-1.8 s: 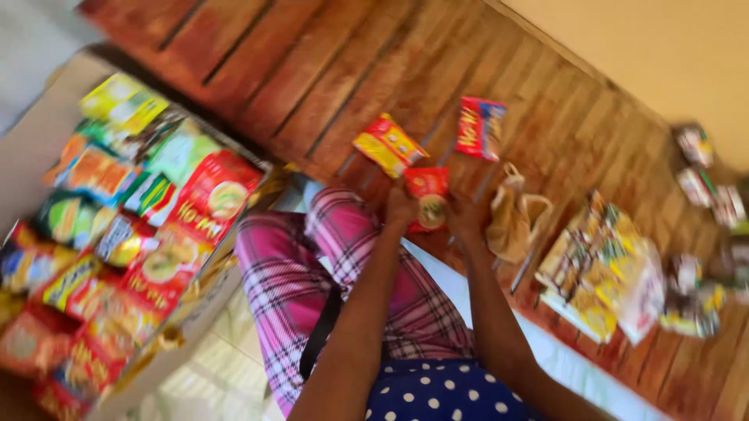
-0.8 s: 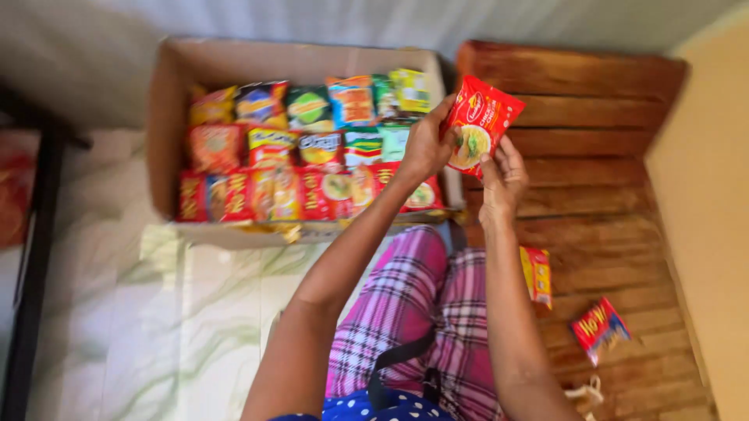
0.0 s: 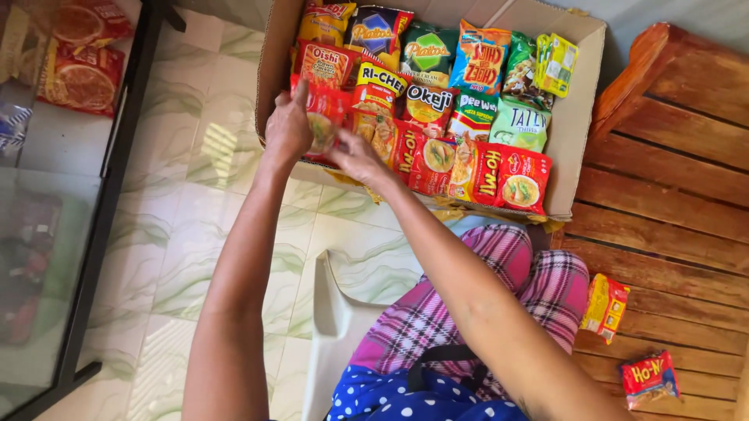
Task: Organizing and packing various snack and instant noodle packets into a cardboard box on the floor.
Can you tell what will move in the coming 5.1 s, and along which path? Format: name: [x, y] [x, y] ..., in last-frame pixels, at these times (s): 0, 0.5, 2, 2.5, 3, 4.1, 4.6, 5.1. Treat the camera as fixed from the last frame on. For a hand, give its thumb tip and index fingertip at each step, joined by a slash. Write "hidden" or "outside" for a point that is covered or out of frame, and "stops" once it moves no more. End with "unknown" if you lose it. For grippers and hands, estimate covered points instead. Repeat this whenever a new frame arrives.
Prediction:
yellow and red Ho-Mi noodle packet: [605, 308] [605, 308] [536, 344] [521, 361] outside [526, 407] [543, 410] outside
left hand: [300, 124]/[296, 78] [314, 134]/[301, 116] [544, 356]/[570, 328] [528, 364]/[540, 342] [536, 394]/[540, 385] [521, 385]/[521, 382] [533, 383]/[534, 381] outside
right hand: [319, 150]/[319, 130] [329, 163]/[333, 136] outside outside [558, 417]/[573, 418] outside outside outside

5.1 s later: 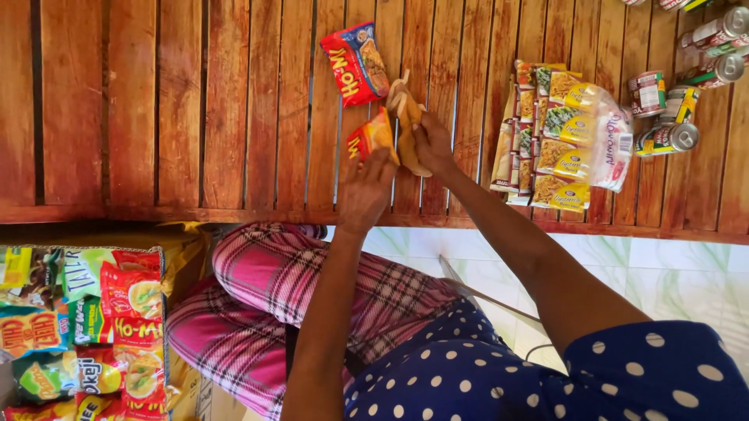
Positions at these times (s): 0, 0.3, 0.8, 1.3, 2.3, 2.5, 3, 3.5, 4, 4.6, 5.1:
yellow and red Ho-Mi noodle packet: [372, 140] [384, 159] [379, 164] [384, 156] [394, 142] [366, 160] [395, 136] [374, 150] [392, 135] [371, 152] [365, 153]
tan cleaning cloth: [408, 129] [428, 102] [377, 115] [361, 136] [351, 137] [381, 108] [354, 125] [405, 94] [345, 135] [395, 85] [364, 97]
left hand: [388, 174]/[386, 163] [396, 173]/[389, 155] [372, 171]/[353, 158] [363, 174]/[342, 170] [352, 169]/[354, 170] [352, 166]/[354, 172] [353, 170]/[355, 169] [354, 167]/[353, 170] [346, 175]/[350, 168] [352, 167]/[351, 173] [350, 165]/[350, 171]
right hand: [414, 125]/[412, 118] [434, 95]/[428, 88] [385, 145]/[382, 128] [375, 162]/[356, 139] [354, 166]/[341, 139] [388, 138]/[383, 113] [359, 164]/[340, 137] [411, 126]/[406, 111] [354, 169]/[337, 140] [402, 113]/[394, 80] [382, 122]/[376, 106]

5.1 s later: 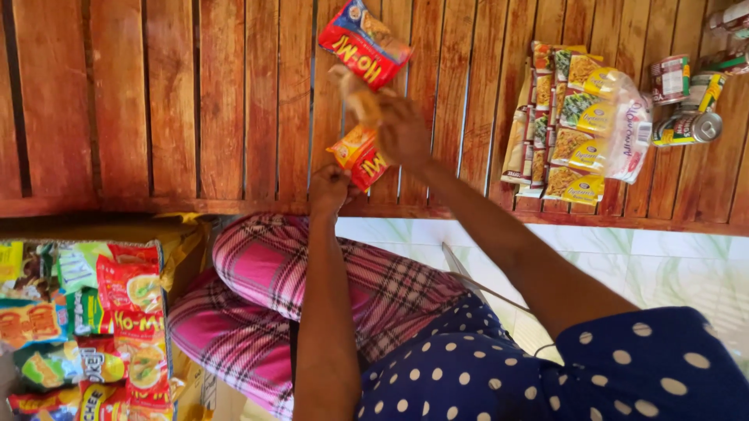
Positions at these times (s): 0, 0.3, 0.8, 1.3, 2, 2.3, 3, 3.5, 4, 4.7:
yellow and red Ho-Mi noodle packet: [363, 156] [361, 132] [373, 142] [373, 147] [371, 168] [346, 172] outside outside outside outside
tan cleaning cloth: [363, 99] [401, 102] [393, 81] [345, 123] [463, 124] stops
left hand: [348, 168]/[348, 174] [339, 158]/[338, 155] [351, 165]/[338, 152] [351, 166]/[330, 154] [389, 194]/[369, 169] [338, 161]/[329, 139] outside outside outside outside
right hand: [380, 125]/[375, 109] [412, 122]/[408, 103] [401, 96]/[399, 83] [363, 146]/[355, 122] [391, 145]/[385, 150] [375, 154]/[357, 142] outside outside outside/[134, 420] outside

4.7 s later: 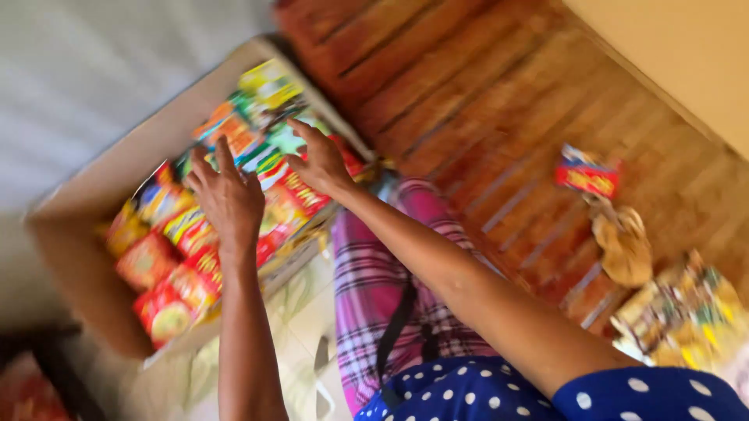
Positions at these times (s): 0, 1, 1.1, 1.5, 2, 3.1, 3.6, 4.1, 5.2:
red and blue Ho-Mi noodle packet: [588, 174] [573, 185] [569, 188] [553, 203] [551, 219] [511, 219] [524, 215] [513, 210] [530, 221]
tan cleaning cloth: [621, 243] [669, 263] [664, 264] [630, 253] [576, 192] [585, 181] [616, 201] [579, 183] [577, 187]
left hand: [254, 175]/[223, 138] [566, 187]/[558, 176] [558, 194]/[551, 178] [542, 210]/[541, 207] [516, 219]/[517, 220] [505, 219]/[509, 221] [505, 214]/[507, 219] [507, 210]/[509, 214] [514, 212]/[505, 211]
right hand: [289, 158]/[291, 119] [603, 256]/[630, 241] [603, 257]/[623, 244] [581, 260]/[592, 243] [534, 212]/[545, 191] [547, 197]/[562, 184] [609, 193]/[606, 197] [563, 192]/[568, 181] [538, 200]/[545, 182]

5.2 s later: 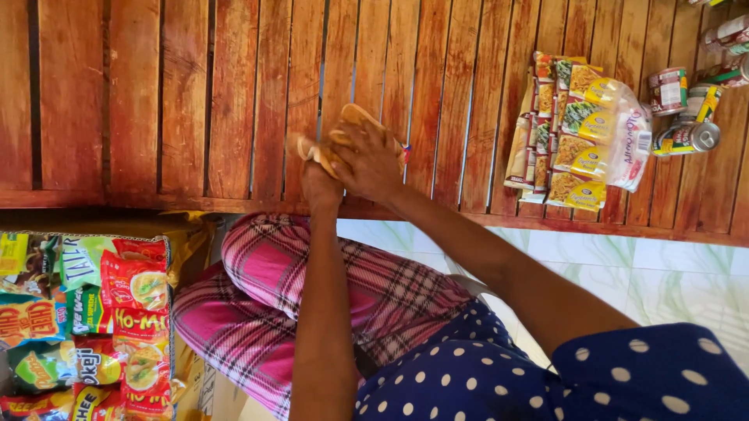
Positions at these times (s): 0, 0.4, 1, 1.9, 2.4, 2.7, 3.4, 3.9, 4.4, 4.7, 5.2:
red and blue Ho-Mi noodle packet: [361, 149] [369, 149] [361, 146] [350, 130] [385, 136] [384, 135] [382, 134] [375, 143] [386, 140] [245, 105] outside
tan cleaning cloth: [344, 140] [383, 97] [385, 116] [402, 112] [443, 88] [413, 72] [393, 77] [352, 115] [447, 110] stops
left hand: [337, 163]/[330, 165] [351, 164]/[342, 173] [353, 164]/[348, 176] [337, 149]/[336, 150] [374, 166]/[379, 159] [351, 151]/[338, 154] [360, 163]/[353, 161] [350, 166]/[348, 160] [367, 147]/[357, 137] [224, 145]/[198, 124] outside
right hand: [332, 162]/[325, 135] [391, 86]/[389, 79] [388, 134]/[383, 109] [404, 131]/[403, 107] [448, 83]/[448, 71] [420, 78]/[423, 58] [393, 86]/[396, 74] [357, 119]/[356, 109] [401, 138]/[403, 130] [279, 117]/[273, 85] outside

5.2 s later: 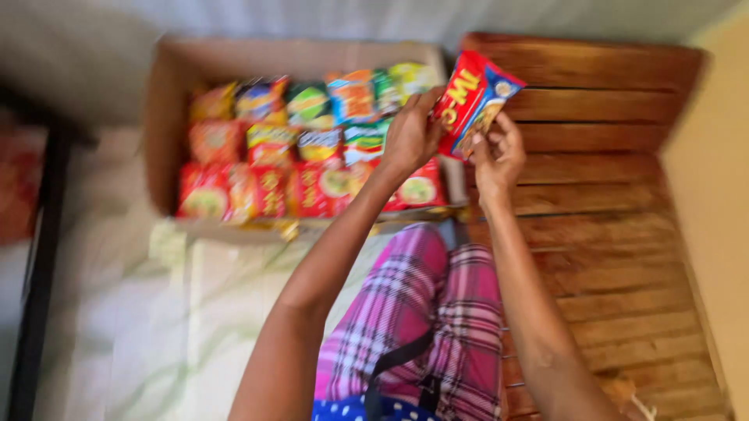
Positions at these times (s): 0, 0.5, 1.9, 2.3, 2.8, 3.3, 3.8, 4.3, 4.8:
red and blue Ho-Mi noodle packet: [474, 105] [282, 142] hidden hidden hidden hidden hidden [299, 193] [299, 193]
bunch of yellow seasoning sachets: outside outside outside outside outside outside [527, 287] [516, 259] [521, 288]
clear bag of white Ajinomoto seasoning: outside outside outside outside outside outside [544, 347] [596, 385] [609, 390]
left hand: [440, 119]/[440, 87] [271, 157]/[256, 137] [601, 265]/[649, 235] outside outside outside [505, 303]/[512, 283] [491, 265]/[494, 247] [494, 294]/[501, 273]
right hand: [478, 135]/[497, 113] [311, 160]/[314, 137] [693, 297]/[742, 303] outside outside outside [543, 350]/[551, 353] [588, 379]/[630, 399] [517, 291]/[549, 307]

